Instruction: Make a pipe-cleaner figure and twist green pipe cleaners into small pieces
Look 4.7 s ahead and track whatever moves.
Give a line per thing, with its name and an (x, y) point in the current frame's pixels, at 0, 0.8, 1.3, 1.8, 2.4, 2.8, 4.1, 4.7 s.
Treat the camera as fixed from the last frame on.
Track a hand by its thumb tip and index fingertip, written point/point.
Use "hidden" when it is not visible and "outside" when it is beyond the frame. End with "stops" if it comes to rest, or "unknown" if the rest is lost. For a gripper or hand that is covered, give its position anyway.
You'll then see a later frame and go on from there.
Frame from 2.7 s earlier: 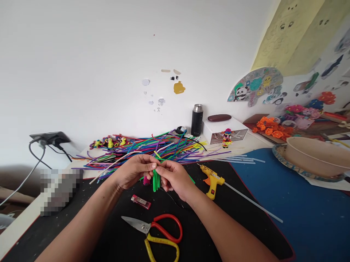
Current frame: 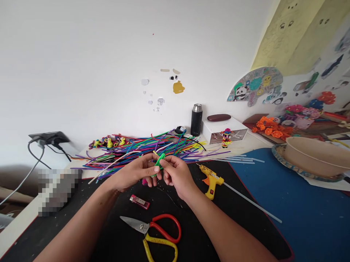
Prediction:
folded green pipe cleaner: (159, 162) (158, 159) (156, 158) (157, 157) (157, 158) (157, 163) (154, 164) (154, 168)
left hand: (162, 167)/(162, 165) (156, 158)/(155, 157) (159, 158)/(158, 157) (163, 158)/(163, 157) (155, 156)/(153, 158) (156, 162)/(154, 164) (153, 165)/(157, 162) (154, 166)/(158, 167)
right hand: (159, 160)/(163, 165) (161, 157)/(161, 163) (160, 158)/(159, 166) (162, 156)/(161, 163) (161, 158)/(159, 164) (158, 160)/(161, 171) (156, 164)/(158, 170) (156, 165)/(157, 171)

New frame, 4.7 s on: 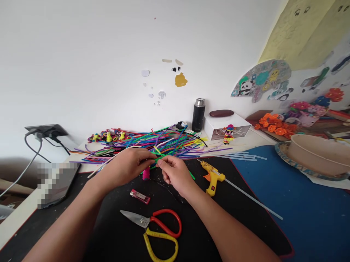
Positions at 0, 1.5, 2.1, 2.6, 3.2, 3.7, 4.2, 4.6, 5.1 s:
folded green pipe cleaner: (155, 163) (160, 160) (160, 159) (156, 159) (156, 163) (159, 167) (160, 169) (157, 162) (157, 158)
left hand: (154, 161)/(158, 162) (156, 157)/(153, 162) (159, 156)/(155, 161) (154, 153)/(158, 157) (159, 159)/(157, 163) (162, 163)/(155, 164) (163, 162)/(156, 161) (161, 159)/(155, 158) (159, 157)/(159, 157)
right hand: (157, 160)/(158, 167) (159, 160)/(161, 171) (158, 159)/(156, 168) (158, 159)/(155, 169) (157, 162)/(158, 172) (157, 165)/(151, 173) (157, 164)/(150, 172) (155, 160)/(152, 171) (156, 159)/(152, 169)

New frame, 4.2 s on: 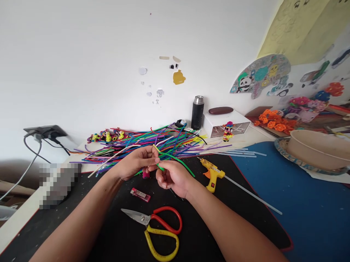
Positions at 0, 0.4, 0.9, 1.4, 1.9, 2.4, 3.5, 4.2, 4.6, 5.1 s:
folded green pipe cleaner: (160, 167) (156, 160) (156, 156) (158, 154) (157, 154) (157, 153) (155, 158) stops
left hand: (162, 160)/(155, 159) (160, 157)/(154, 156) (157, 155)/(159, 155) (159, 151)/(155, 156) (158, 150)/(153, 155) (158, 147)/(153, 153) (158, 155)/(153, 159) (159, 154)/(154, 158) (157, 156)/(153, 162) (155, 156)/(155, 163)
right hand: (156, 162)/(149, 170) (155, 158)/(151, 169) (155, 157)/(151, 167) (155, 156)/(152, 164) (157, 155)/(156, 164) (158, 153)/(159, 159) (155, 161)/(157, 165) (156, 156)/(157, 166) (155, 162)/(152, 169) (154, 163)/(155, 170)

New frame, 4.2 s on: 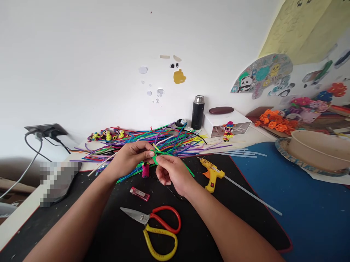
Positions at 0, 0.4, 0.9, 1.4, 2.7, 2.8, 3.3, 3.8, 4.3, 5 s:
folded green pipe cleaner: (154, 158) (154, 159) (155, 160) (155, 152) (157, 157) (157, 157) (159, 155) (160, 151) (160, 153) (159, 156)
left hand: (159, 154)/(154, 157) (157, 156)/(153, 161) (155, 156)/(154, 163) (154, 146)/(149, 153) (156, 159)/(153, 164) (157, 160)/(154, 165) (161, 162)/(157, 166) (163, 152)/(158, 154) (166, 157)/(162, 150) (165, 161)/(160, 156)
right hand: (155, 156)/(156, 166) (154, 161)/(152, 168) (153, 162)/(154, 169) (158, 153)/(155, 162) (158, 153)/(162, 166) (157, 154)/(163, 166) (159, 153)/(164, 164) (164, 146)/(164, 158) (162, 149)/(165, 162) (161, 152)/(166, 161)

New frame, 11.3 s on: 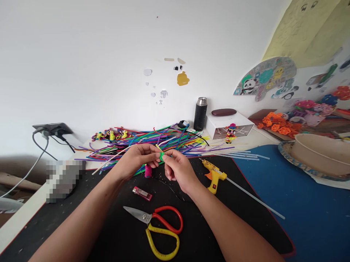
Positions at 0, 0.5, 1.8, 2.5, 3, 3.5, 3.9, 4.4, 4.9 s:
folded green pipe cleaner: (162, 156) (162, 157) (158, 161) (157, 164) (158, 159) (160, 155) (161, 157) (159, 161) (159, 159)
left hand: (165, 157)/(161, 156) (166, 155)/(160, 158) (162, 159)/(156, 162) (157, 166)/(152, 168) (163, 158)/(156, 161) (164, 154)/(157, 157) (165, 156)/(159, 160) (163, 159)/(159, 163) (163, 155)/(160, 159)
right hand: (162, 155)/(165, 159) (162, 156)/(166, 159) (158, 160)/(162, 162) (156, 165)/(161, 166) (159, 157)/(162, 161) (160, 156)/(163, 161) (160, 159)/(165, 162) stops

